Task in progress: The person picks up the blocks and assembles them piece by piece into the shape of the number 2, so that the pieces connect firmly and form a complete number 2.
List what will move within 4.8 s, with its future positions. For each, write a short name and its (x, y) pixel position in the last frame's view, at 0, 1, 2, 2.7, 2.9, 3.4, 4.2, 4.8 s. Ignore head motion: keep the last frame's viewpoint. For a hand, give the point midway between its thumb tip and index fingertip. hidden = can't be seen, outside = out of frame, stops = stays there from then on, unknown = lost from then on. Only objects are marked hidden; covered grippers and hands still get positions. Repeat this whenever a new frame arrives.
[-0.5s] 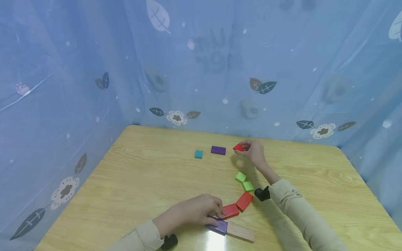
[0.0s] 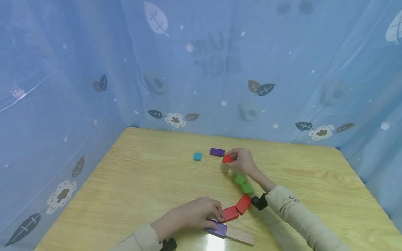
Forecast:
small red square block: (227, 160) (228, 170) (231, 173) (231, 177) stops
purple rectangular block: (217, 152) (217, 152) (217, 152) (217, 152) (217, 152) (223, 150) (217, 159) (215, 174)
right hand: (227, 162) (228, 173) (231, 176) (231, 157) (223, 152) (227, 154) (222, 163) (218, 176)

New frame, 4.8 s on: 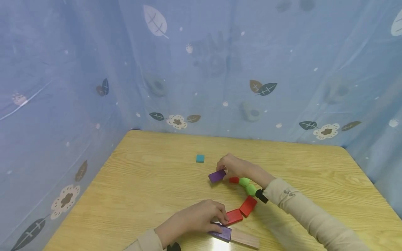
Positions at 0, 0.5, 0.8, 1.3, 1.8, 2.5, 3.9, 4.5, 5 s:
small teal square block: (200, 158) (200, 158) (200, 158) (200, 158) (200, 158) (200, 158) (209, 145) (205, 186) hidden
right hand: (220, 178) (221, 179) (222, 181) (223, 181) (220, 167) (200, 154) (209, 144) (205, 186) unknown

